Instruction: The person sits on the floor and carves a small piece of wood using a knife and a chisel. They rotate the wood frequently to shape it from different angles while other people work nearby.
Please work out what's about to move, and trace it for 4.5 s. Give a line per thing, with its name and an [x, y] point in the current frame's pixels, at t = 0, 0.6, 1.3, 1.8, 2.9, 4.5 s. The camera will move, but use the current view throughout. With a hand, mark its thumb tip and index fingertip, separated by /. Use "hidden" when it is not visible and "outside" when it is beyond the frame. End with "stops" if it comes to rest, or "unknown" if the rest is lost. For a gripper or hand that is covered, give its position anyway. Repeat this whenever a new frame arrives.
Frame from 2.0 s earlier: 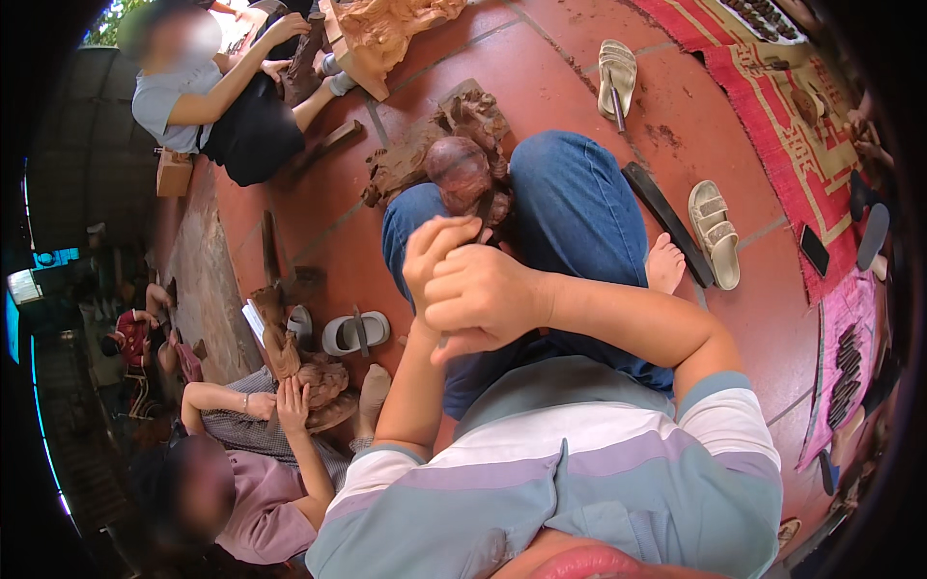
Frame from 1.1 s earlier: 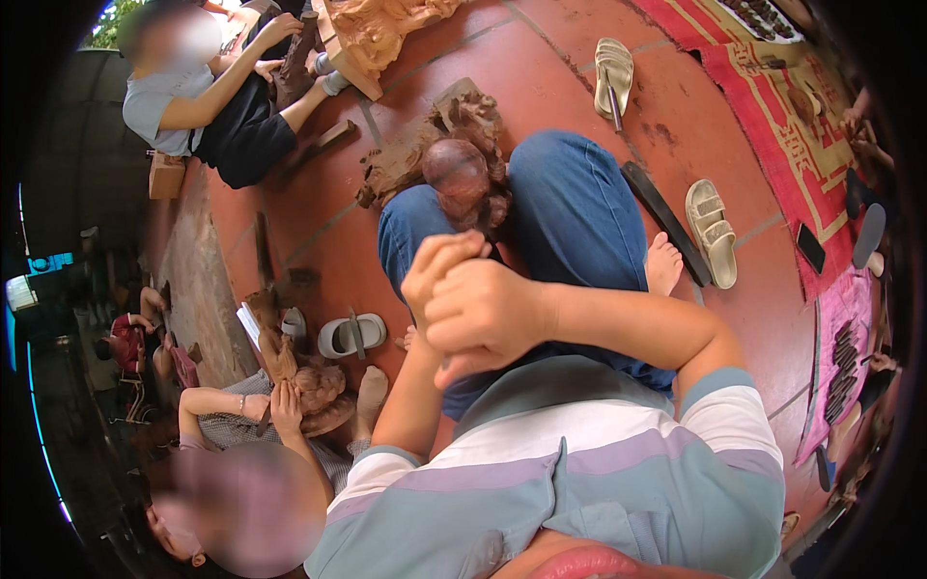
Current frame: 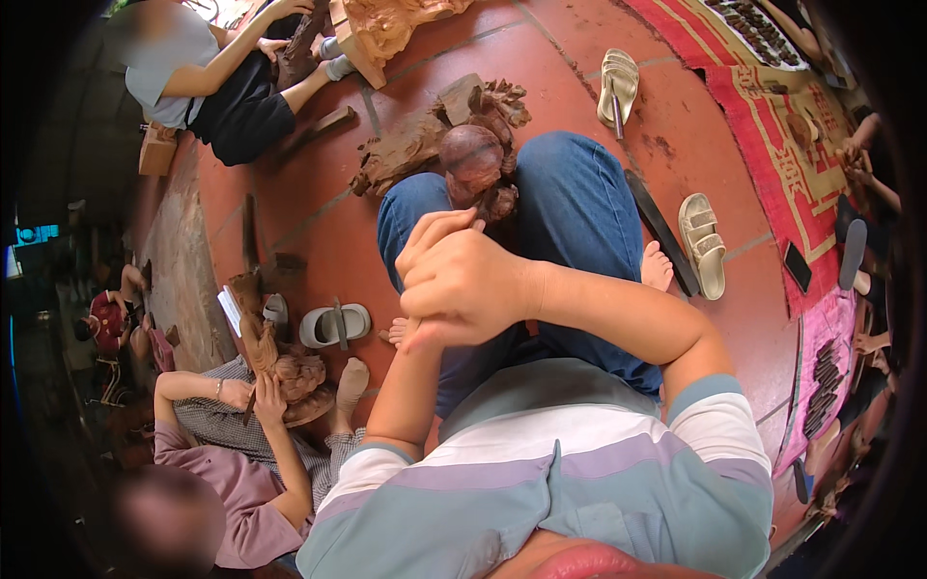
dark carved wooden figurine: [478, 166] [478, 166] [478, 166] [478, 166] [496, 166] [503, 196]
flat metal carving blade: [475, 217] [486, 212] [522, 263] [545, 297] [623, 215] [705, 209]
right hand: [413, 360]/[440, 314] [421, 361]/[445, 315] [441, 382]/[464, 358] [537, 278]/[519, 266] [573, 188]/[569, 175] [680, 164]/[658, 133]

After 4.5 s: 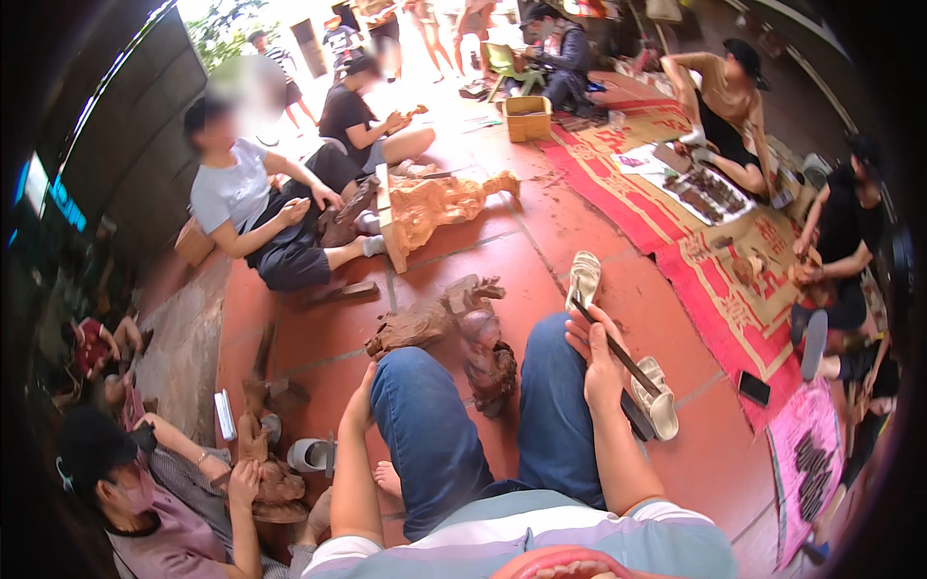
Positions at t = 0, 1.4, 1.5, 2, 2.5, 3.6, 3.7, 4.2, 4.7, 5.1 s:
flat metal carving blade: [616, 349] [578, 288] [580, 289] [591, 295] [584, 295] [596, 293] [589, 293] [627, 279] [671, 228] [597, 280]
right hand: [591, 322]/[579, 306] [555, 261]/[543, 253] [558, 262]/[545, 255] [573, 271]/[557, 263] [568, 274]/[550, 265] [571, 274]/[561, 267] [560, 279]/[555, 268] [594, 262]/[589, 267] [652, 207]/[645, 204] [570, 268]/[563, 266]

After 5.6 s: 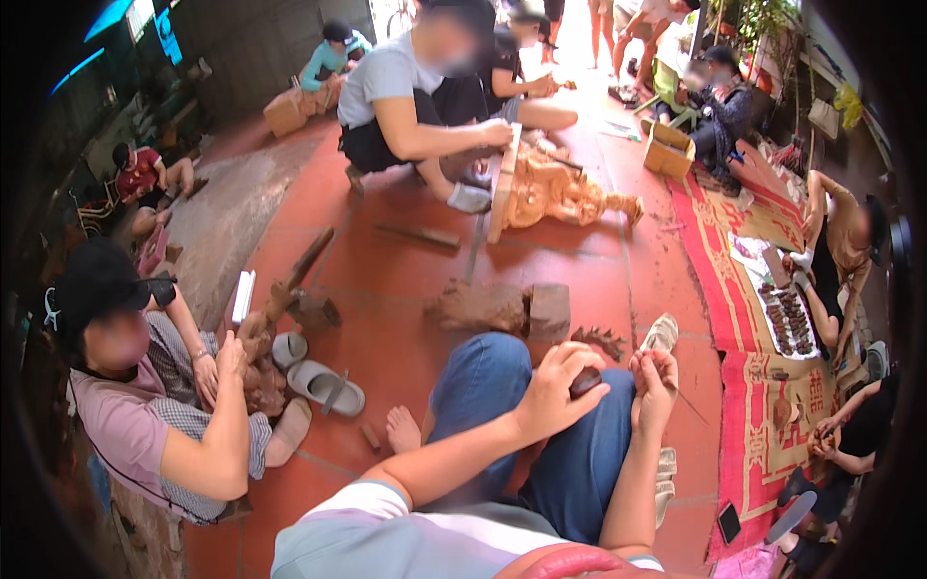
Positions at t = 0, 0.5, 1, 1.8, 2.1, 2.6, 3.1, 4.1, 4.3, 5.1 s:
dark carved wooden figurine: [578, 388] [576, 387] [577, 389] [575, 386] [567, 382] [556, 378] [557, 381] [571, 372] [583, 373] [595, 374]
flat metal carving blade: [672, 388] [675, 385] [675, 382] [677, 388] [666, 383] [671, 417] [663, 412] [677, 421] [671, 421] [662, 408]
left hand: [601, 388]/[600, 362] [599, 386]/[598, 364] [598, 387]/[598, 363] [594, 392]/[600, 367] [587, 391]/[593, 366] [527, 324]/[564, 326] [542, 343]/[573, 341] [589, 377]/[585, 330] [589, 374]/[596, 327] [601, 397]/[619, 337]
right hand: [648, 359]/[654, 352] [649, 358]/[653, 354] [651, 358]/[653, 352] [655, 358]/[657, 356] [641, 354]/[643, 352] [638, 398]/[648, 393] [617, 388]/[630, 394] [644, 385]/[652, 383] [642, 383]/[647, 381] [617, 383]/[623, 379]

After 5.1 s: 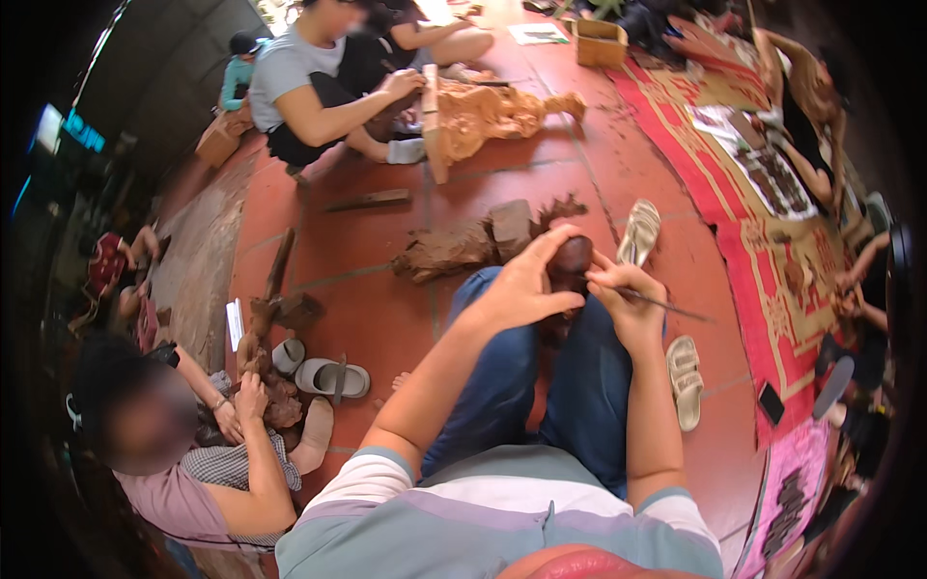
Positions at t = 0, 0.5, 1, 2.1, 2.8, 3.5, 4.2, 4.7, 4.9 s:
dark carved wooden figurine: [566, 282] [562, 277] [556, 285] [547, 300] [548, 284] stops
flat metal carving blade: [649, 300] [644, 309] [683, 291] [657, 322] [609, 323] [650, 332] [606, 327] [660, 333] [634, 326]
left hand: [578, 305]/[578, 237] [579, 285]/[561, 228] [582, 285]/[569, 236] [548, 299]/[572, 251] [509, 259]/[543, 236] [498, 245]/[549, 237] [507, 249]/[552, 243] stops
right hand: [590, 286]/[594, 280] [588, 289]/[595, 286] [635, 263]/[647, 266] [608, 295]/[619, 291] [573, 301]/[580, 300] [598, 287]/[606, 293] [573, 304]/[575, 307] [594, 291]/[603, 291] [576, 298]/[583, 295]

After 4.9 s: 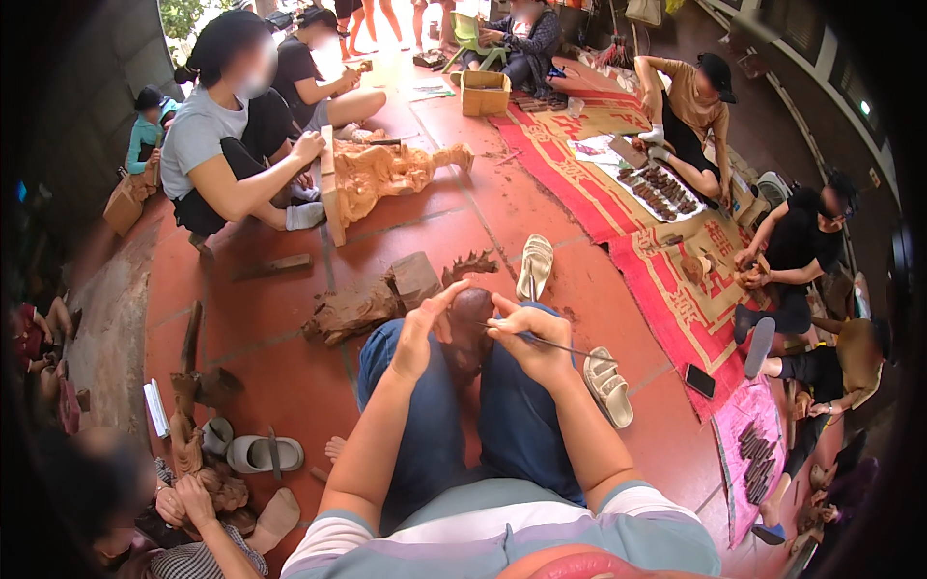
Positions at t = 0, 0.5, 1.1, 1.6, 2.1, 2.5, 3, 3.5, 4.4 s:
flat metal carving blade: [552, 345] [533, 353] [560, 346] [532, 343] [532, 345] [536, 360] [571, 337] [536, 365] [508, 369]
right hand: [493, 331]/[500, 327] [485, 337]/[492, 335] [508, 323]/[516, 326] [486, 330]/[492, 326] [486, 333]/[492, 331] [479, 334]/[484, 334] [509, 320]/[519, 319] [479, 335]/[483, 333] [470, 334]/[472, 332]

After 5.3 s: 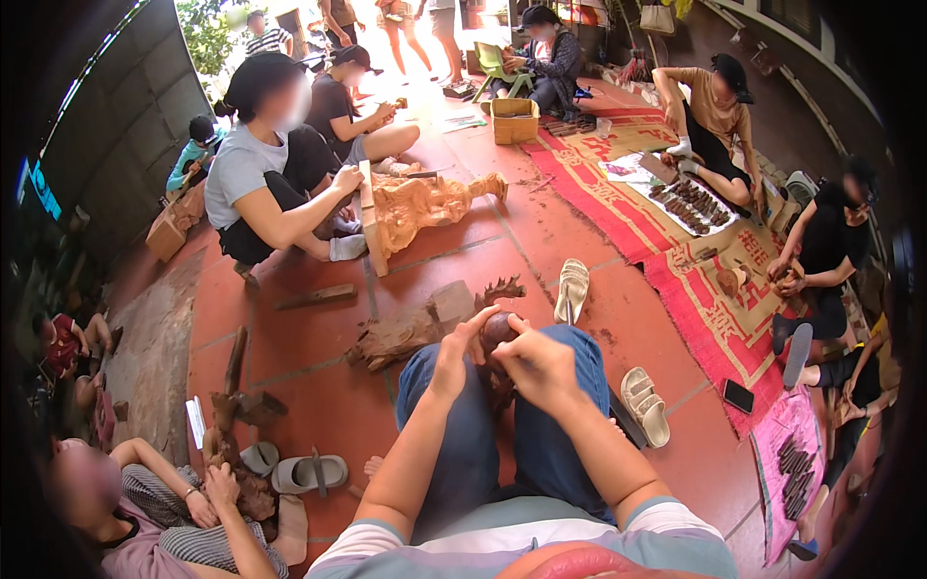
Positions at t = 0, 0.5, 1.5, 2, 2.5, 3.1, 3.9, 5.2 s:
flat metal carving blade: [540, 376] [632, 333] [543, 366] [539, 366] [599, 333] [598, 340] [586, 346] [546, 383]
left hand: [460, 323]/[494, 307] [510, 350]/[502, 309] [459, 324]/[494, 308] [459, 324]/[494, 308] [461, 321]/[492, 309] [311, 182]/[340, 137] [471, 334]/[468, 336] [488, 296]/[492, 277]
right hand: [503, 351]/[507, 350] [574, 316]/[582, 316] [513, 346]/[519, 346] [505, 352]/[510, 348] [531, 324]/[544, 325] [544, 330]/[554, 329] [526, 335]/[532, 333] [510, 354]/[514, 357]

